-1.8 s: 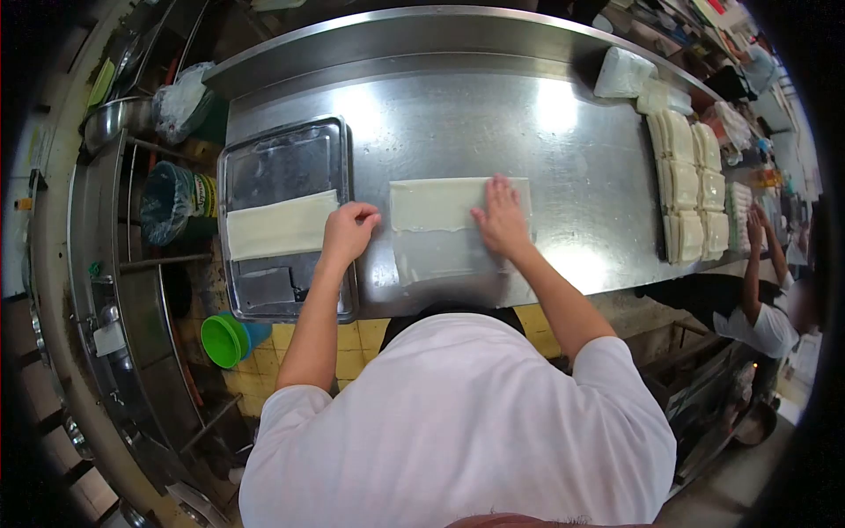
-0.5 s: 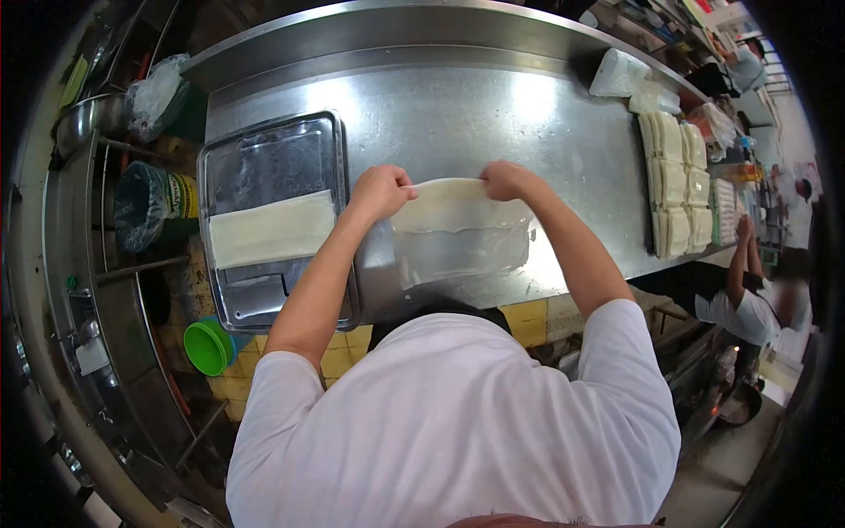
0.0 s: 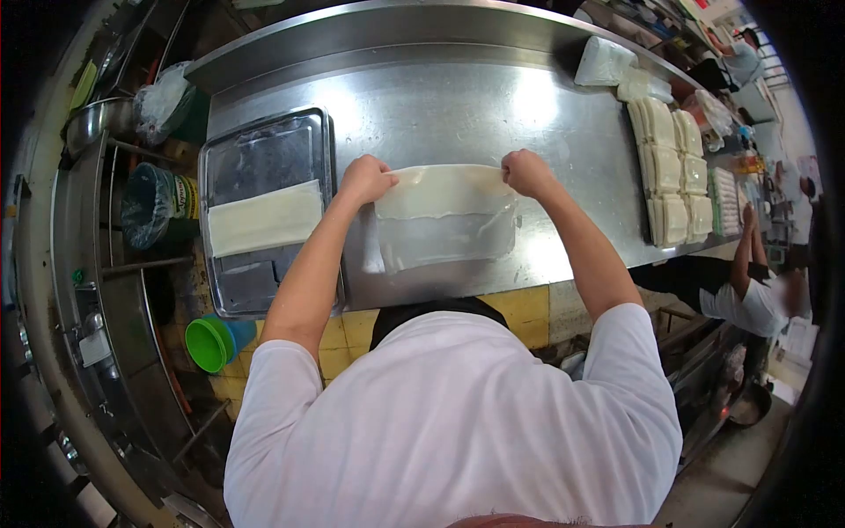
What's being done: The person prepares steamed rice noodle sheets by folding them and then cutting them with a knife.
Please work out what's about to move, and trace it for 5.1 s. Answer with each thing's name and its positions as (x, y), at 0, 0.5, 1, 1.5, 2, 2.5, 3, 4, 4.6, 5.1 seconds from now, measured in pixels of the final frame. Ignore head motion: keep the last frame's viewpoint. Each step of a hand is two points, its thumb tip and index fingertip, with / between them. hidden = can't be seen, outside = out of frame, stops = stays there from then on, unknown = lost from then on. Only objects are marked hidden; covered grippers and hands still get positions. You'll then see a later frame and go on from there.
long white rice noodle sheet: (445, 193) (449, 202) (452, 253) (450, 255) (451, 256) (454, 248) (584, 269) (303, 261) (262, 222) (264, 219)
left hand: (393, 181)/(386, 178) (389, 201)/(383, 195) (387, 290)/(386, 279) (369, 253)/(362, 247) (396, 256)/(386, 255) (401, 245)/(391, 250) (617, 261)/(600, 258) (227, 252)/(228, 259) (200, 217)/(203, 220) (202, 214)/(205, 215)
right hand: (511, 174)/(509, 173) (529, 190)/(528, 186) (531, 271)/(524, 265) (411, 243)/(406, 228) (404, 249)/(400, 240) (517, 301)/(518, 290) (554, 291)/(555, 281) (362, 254)/(356, 245) (295, 210)/(294, 202) (296, 206)/(295, 198)

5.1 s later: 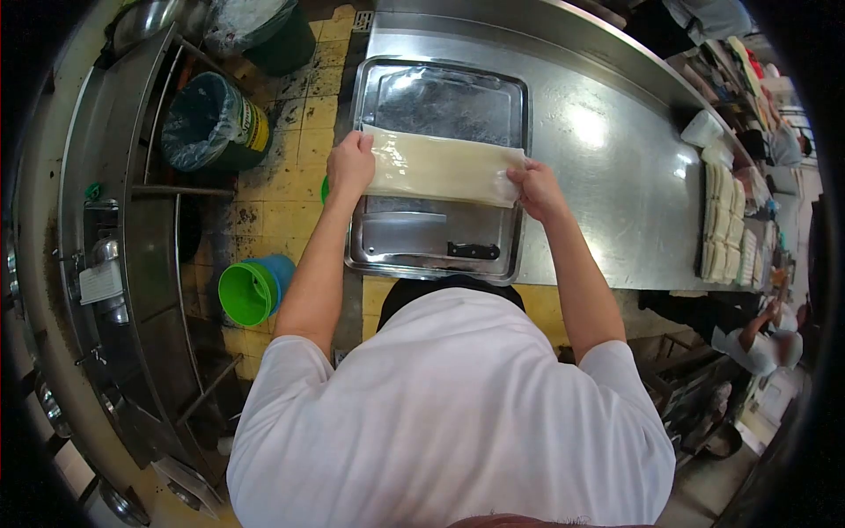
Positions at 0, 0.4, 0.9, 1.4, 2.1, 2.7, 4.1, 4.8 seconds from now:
cleaver with black handle: (426, 238) (426, 238) (426, 238) (424, 236) (451, 189) hidden (441, 190) (423, 232)
left hand: (369, 136)/(364, 140) (375, 158)/(356, 149) (379, 191)/(369, 172) (382, 253)/(370, 236) (312, 178)/(305, 168) (310, 158)/(306, 149) (456, 131)/(451, 122) (325, 159)/(328, 152)
right hand: (508, 168)/(501, 160) (506, 172)/(504, 160) (494, 231)/(492, 216) (460, 256)/(453, 244) (459, 214)/(449, 236) unknown

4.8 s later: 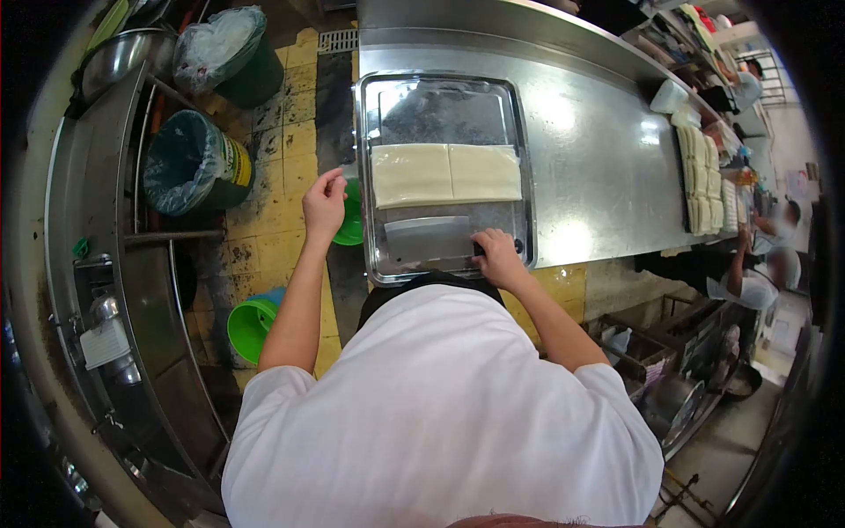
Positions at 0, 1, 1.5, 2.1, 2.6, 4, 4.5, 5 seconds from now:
square folded rice noodle piece: (485, 173) (485, 176) (488, 181) (508, 226) (526, 267) (565, 288) (627, 326) (670, 334)
square folded rice noodle piece: (412, 174) (412, 174) (412, 174) (416, 175) (413, 177) (435, 192) (587, 266) (650, 283)
left hand: (341, 178)/(341, 171) (380, 233)/(376, 222) (382, 230)/(379, 220) (403, 149)/(399, 143) (419, 162)/(402, 152) (448, 193)/(448, 187) (606, 273)/(601, 265) (668, 289)/(665, 287)
right hand: (478, 259)/(475, 240) (476, 172)/(476, 159) (491, 181)/(478, 177) (524, 230)/(511, 218) (543, 273)/(532, 257) (572, 293)/(564, 274) (629, 332)/(624, 316) (670, 341)/(668, 328)

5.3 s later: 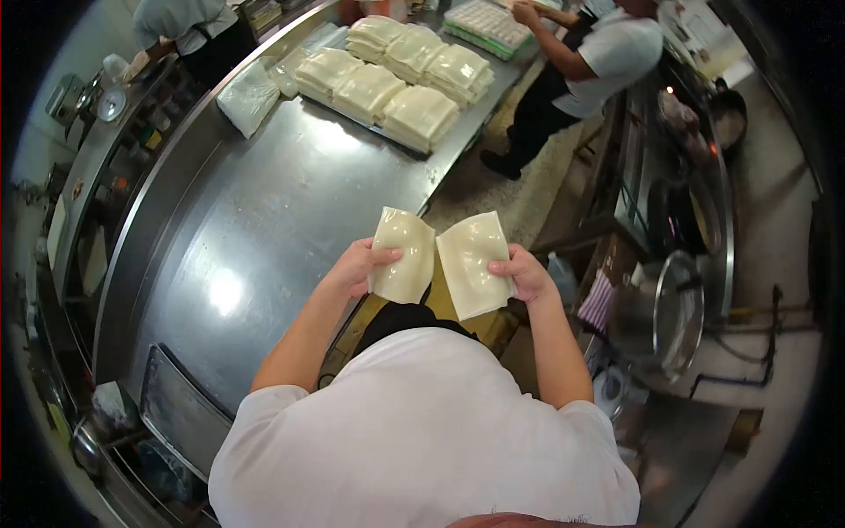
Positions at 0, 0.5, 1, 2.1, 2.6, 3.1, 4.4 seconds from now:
square folded rice noodle piece: (475, 265) (464, 110) (424, 33) (418, 44) stops
square folded rice noodle piece: (403, 256) (366, 182) (373, 151) (396, 111) (394, 87) (374, 66) (372, 73)
left hand: (399, 251)/(406, 244) (363, 177)/(364, 175) (370, 144)/(364, 148) (394, 101)/(387, 108) (391, 77)/(385, 84) (370, 60)/(365, 68) (390, 160)/(379, 167)
right hand: (492, 266)/(478, 253) (475, 102)/(462, 100) (432, 25)/(421, 27) (427, 33)/(418, 34) (424, 46)/(419, 52) (383, 56)/(374, 59) (396, 75)/(387, 72)

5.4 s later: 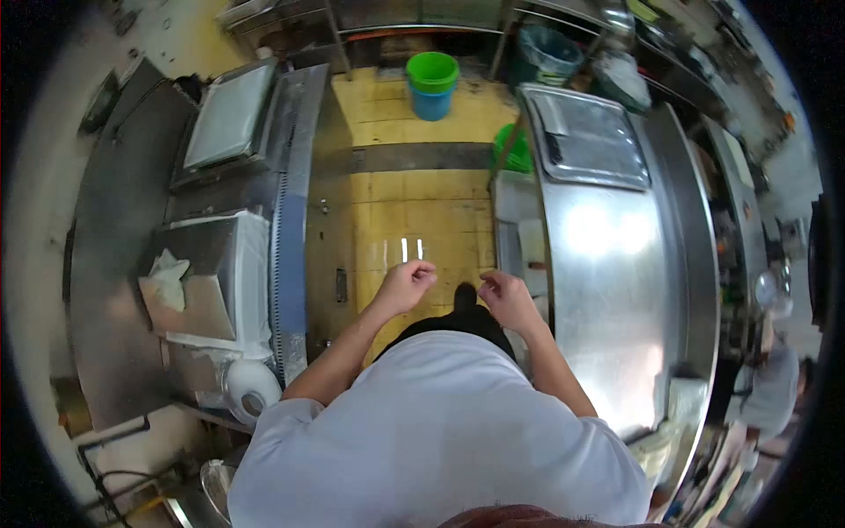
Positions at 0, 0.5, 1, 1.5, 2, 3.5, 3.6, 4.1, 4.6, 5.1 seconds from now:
left hand: (433, 277)/(431, 272) (403, 179)/(399, 176) (293, 137)/(292, 139) (201, 97)/(200, 98) (183, 103)/(188, 107) (194, 98)/(199, 98) (192, 97)/(196, 96) (226, 126)/(231, 131) (284, 212)/(289, 216) (367, 346)/(337, 335)
right hand: (483, 290)/(485, 278) (476, 151)/(473, 146) (402, 99)/(400, 96) (356, 69)/(356, 68) (275, 72)/(275, 75) (174, 74)/(167, 83) (177, 74)/(169, 80) (183, 105)/(186, 100) (196, 132)/(199, 131) (376, 298)/(368, 329)

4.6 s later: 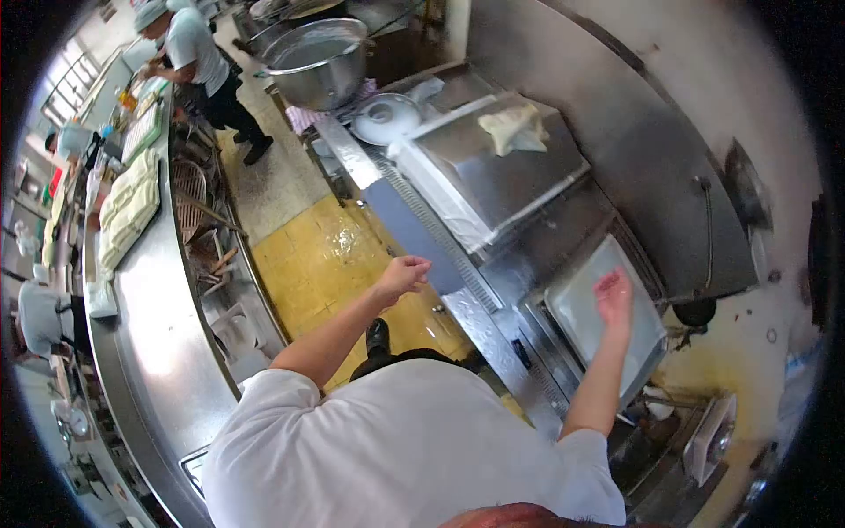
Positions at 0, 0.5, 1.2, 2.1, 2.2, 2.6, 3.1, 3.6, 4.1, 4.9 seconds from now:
long metal ladle: hidden hidden (245, 57) (299, 55) (293, 55) (298, 56) (287, 64) (311, 57) (318, 50) (312, 50)
left hand: (429, 265)/(430, 267) (283, 209)/(313, 203) (253, 293)/(246, 294) (265, 70)/(267, 64) (274, 71)/(276, 66) stops
right hand: (617, 270)/(612, 274) (270, 237)/(266, 214) (249, 81)/(250, 70) (313, 36)/(322, 29) (305, 38)/(315, 30) (306, 65)/(312, 64) (295, 53)/(302, 54) (322, 42)/(331, 42) (330, 57)/(333, 60) (324, 41)/(330, 42)

